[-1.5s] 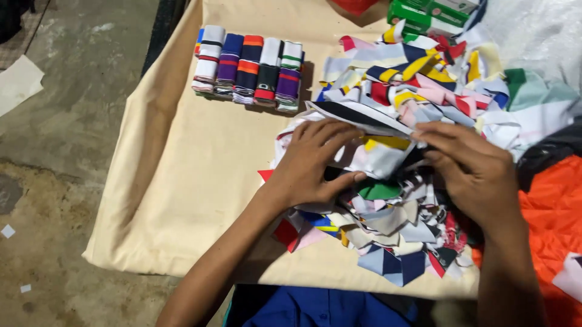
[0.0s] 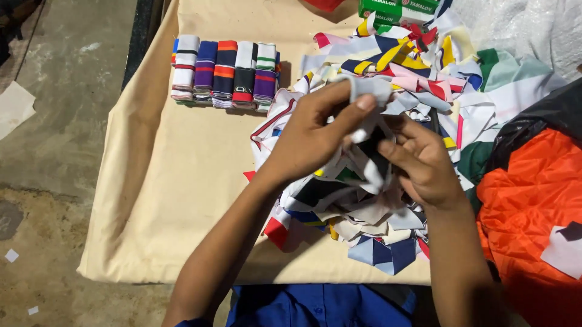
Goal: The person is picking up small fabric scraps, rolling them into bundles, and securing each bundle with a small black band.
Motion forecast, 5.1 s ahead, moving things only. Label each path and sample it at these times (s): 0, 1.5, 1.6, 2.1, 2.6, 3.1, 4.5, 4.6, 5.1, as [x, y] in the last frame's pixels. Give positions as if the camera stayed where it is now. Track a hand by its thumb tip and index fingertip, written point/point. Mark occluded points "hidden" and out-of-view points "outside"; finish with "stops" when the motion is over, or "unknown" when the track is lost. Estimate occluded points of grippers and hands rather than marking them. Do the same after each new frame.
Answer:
black and white fabric strip: [371, 132] [380, 173] [377, 170] [378, 147] [356, 131] stops
left hand: [370, 99]/[388, 100] [358, 119]/[351, 121] [353, 126]/[337, 113] [351, 154]/[362, 151] [349, 148]/[354, 127] [345, 128]/[352, 121] [344, 135]/[346, 130] stops
right hand: [382, 144]/[372, 118] [394, 222]/[388, 227] [405, 228]/[386, 217] [393, 157]/[372, 177] [360, 133]/[358, 141] [362, 131]/[361, 138] [357, 138]/[358, 134] stops

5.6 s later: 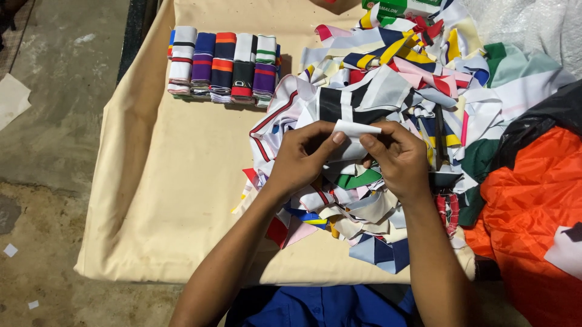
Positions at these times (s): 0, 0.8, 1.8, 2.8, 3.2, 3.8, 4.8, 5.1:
black and white fabric strip: [356, 134] [353, 145] [352, 137] [358, 144] [352, 136] [352, 136] [344, 144] [345, 142]
left hand: [342, 133]/[347, 130] [329, 136]/[347, 134] [349, 144]/[351, 132] [347, 146]/[351, 139] [349, 143]/[347, 118] [345, 134]/[349, 132] [325, 139]/[336, 126] [322, 131]/[341, 123]
right hand: [366, 136]/[366, 132] [378, 143]/[368, 138] [360, 146]/[361, 136] [381, 144]/[369, 129] [361, 142]/[365, 132] [355, 143]/[357, 135] [368, 149]/[361, 139] [362, 143]/[365, 134]

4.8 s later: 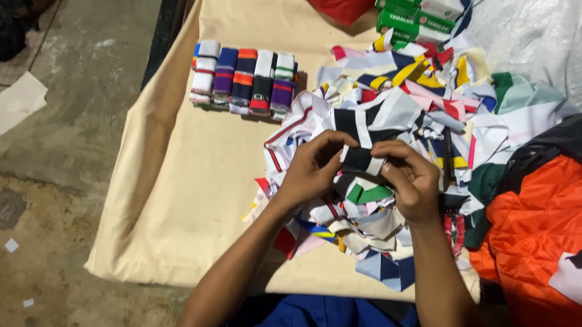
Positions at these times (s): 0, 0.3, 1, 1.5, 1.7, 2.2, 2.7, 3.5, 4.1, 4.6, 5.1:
black and white fabric strip: [361, 159] [362, 157] [370, 161] [368, 168] [368, 167] [369, 156] [373, 155] [371, 160] [373, 157] stops
left hand: [343, 153]/[355, 142] [342, 145]/[360, 140] [359, 161]/[364, 148] [342, 162]/[367, 155] [363, 164]/[368, 152] [365, 164]/[365, 149] [366, 162]/[368, 151] [351, 156]/[371, 144] [365, 160]/[373, 144] [369, 158]/[371, 150] [361, 159]/[363, 148]
right hand: [384, 165]/[377, 155] [378, 159]/[382, 151] [372, 168]/[380, 155] [388, 166]/[382, 162] [396, 171]/[375, 157] [377, 158]/[387, 141] [379, 165]/[379, 158] [387, 160]/[388, 154] [386, 157]/[385, 136] [377, 158]/[376, 150] [374, 160]/[376, 152]

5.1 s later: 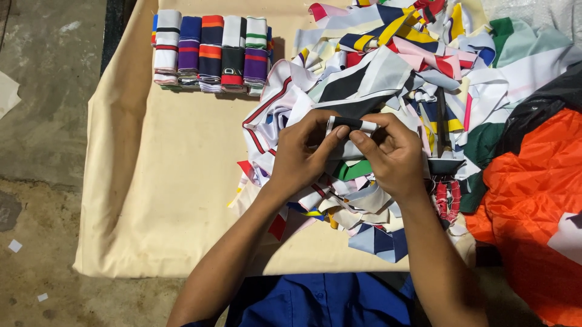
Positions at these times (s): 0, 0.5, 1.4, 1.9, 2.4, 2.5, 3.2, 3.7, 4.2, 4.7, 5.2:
left hand: [341, 130]/[342, 118] [336, 130]/[350, 119] [343, 121]/[345, 109] [342, 121]/[341, 112] [339, 119]/[341, 112] [339, 120]/[341, 113] [342, 121]/[346, 110] [345, 128]/[348, 115] [340, 125]/[349, 109] [331, 124]/[344, 111] [346, 129]/[351, 115]
right hand: [355, 130]/[357, 121] [365, 133]/[363, 124] [363, 123]/[361, 116] [363, 127]/[358, 122] [369, 124]/[358, 119] [367, 125]/[357, 122] [363, 128]/[356, 125] [360, 131]/[359, 127] [363, 132]/[367, 123] [368, 131]/[366, 124] [375, 129]/[371, 104]

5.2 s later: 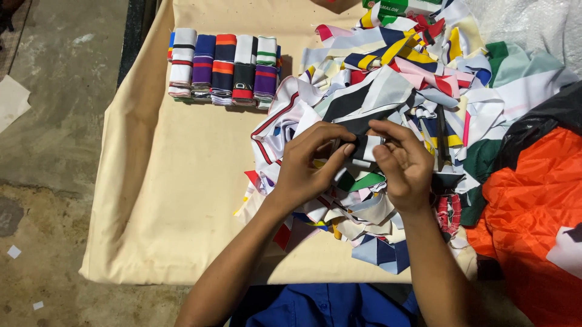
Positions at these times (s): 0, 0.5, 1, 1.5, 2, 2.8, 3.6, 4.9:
black and white fabric strip: [363, 147] [359, 142] [355, 136] [348, 129] [360, 139] [354, 147] [354, 141] [360, 140]
left hand: [352, 146]/[357, 133] [352, 144]/[353, 137] [345, 139]/[345, 131] [335, 131]/[339, 125] [352, 150]/[353, 137] [328, 138]/[346, 132] [347, 139]/[348, 127] [351, 151]/[351, 138]
right hand: [378, 147]/[374, 123] [371, 143]/[367, 138] [367, 147]/[363, 142] [370, 142]/[359, 117] [376, 146]/[374, 139] [381, 151]/[370, 141] [365, 141]/[358, 130] [374, 147]/[372, 140]

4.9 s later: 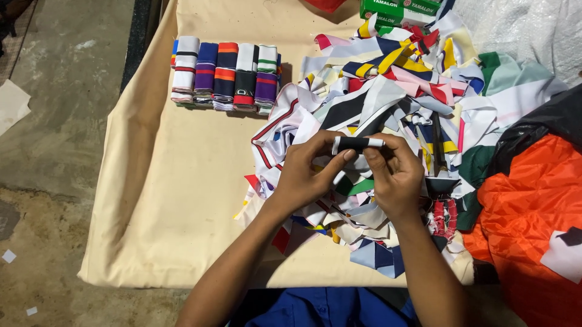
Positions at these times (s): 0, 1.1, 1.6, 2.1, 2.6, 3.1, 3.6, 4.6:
left hand: [349, 154]/[349, 142] [346, 151]/[343, 138] [350, 152]/[350, 140] [339, 157]/[349, 142] [349, 153]/[348, 126] [348, 147]/[348, 136] [341, 150]/[345, 137] [348, 144]/[347, 127]
right hand: [372, 151]/[370, 144] [364, 156]/[360, 147] [367, 154]/[359, 150] [369, 155]/[367, 145] [365, 151]/[367, 135] [364, 154]/[364, 145] [363, 154]/[363, 144] [362, 151]/[357, 140]

